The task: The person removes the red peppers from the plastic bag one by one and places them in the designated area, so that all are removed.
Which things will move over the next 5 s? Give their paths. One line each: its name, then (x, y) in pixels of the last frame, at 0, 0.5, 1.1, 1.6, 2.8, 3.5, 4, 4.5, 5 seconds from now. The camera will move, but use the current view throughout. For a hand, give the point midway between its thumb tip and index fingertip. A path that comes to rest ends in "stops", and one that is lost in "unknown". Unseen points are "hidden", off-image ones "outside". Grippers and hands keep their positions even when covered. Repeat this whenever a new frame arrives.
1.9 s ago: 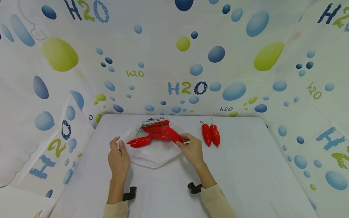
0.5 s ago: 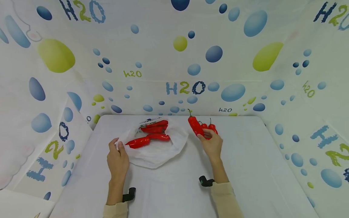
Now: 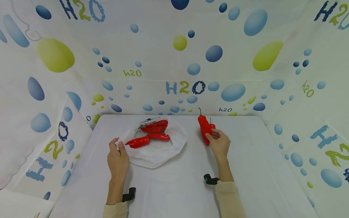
red pepper: (205, 126) (212, 126) (217, 128) (220, 130) (223, 132) stops
right hand: (205, 131) (211, 132) (216, 134) (219, 136) (222, 138) (220, 138) (222, 135) (218, 131) (202, 128)

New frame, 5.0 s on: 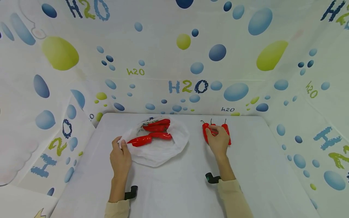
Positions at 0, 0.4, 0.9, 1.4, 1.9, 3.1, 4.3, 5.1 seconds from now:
right hand: (204, 127) (191, 130) (177, 134) (167, 139) (163, 141) (164, 140) (163, 139) (167, 135)

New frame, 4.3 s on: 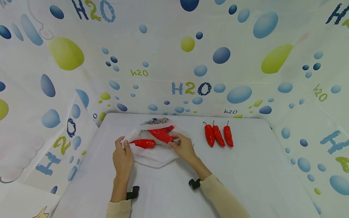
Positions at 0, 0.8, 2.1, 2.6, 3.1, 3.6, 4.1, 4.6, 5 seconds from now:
red pepper: (162, 136) (166, 130) (199, 136) (206, 136) (213, 136) (218, 136) (226, 135) (230, 134) (233, 136)
right hand: (166, 139) (170, 135) (199, 125) (206, 125) (213, 124) (219, 123) (225, 122) (229, 122) (231, 123)

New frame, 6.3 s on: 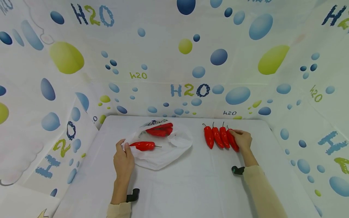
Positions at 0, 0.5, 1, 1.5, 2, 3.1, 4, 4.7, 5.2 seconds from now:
right hand: (229, 131) (227, 130) (227, 128) (218, 123) (201, 123) (166, 134) (152, 147) (148, 146) (147, 149)

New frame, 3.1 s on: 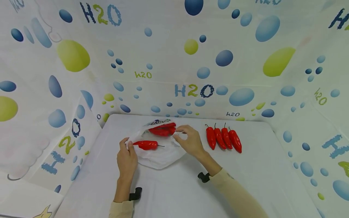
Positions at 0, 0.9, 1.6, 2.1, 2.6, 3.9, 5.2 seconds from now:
red pepper: (147, 145) (147, 145) (147, 145) (146, 146) (147, 147) (152, 142) (160, 139)
right hand: (170, 133) (155, 146) (151, 146) (150, 148) (149, 150) (154, 147) (163, 146)

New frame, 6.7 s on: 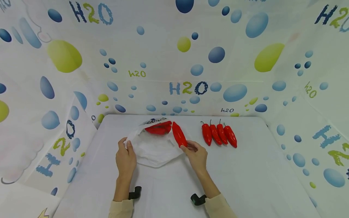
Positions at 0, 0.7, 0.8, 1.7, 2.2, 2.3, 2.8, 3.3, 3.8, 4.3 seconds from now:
red pepper: (179, 136) (192, 138) (194, 138) (206, 146) (210, 150) (210, 151) (211, 152) stops
right hand: (180, 143) (191, 146) (193, 146) (205, 154) (209, 158) (209, 159) (210, 160) (209, 161) (209, 160) (210, 155)

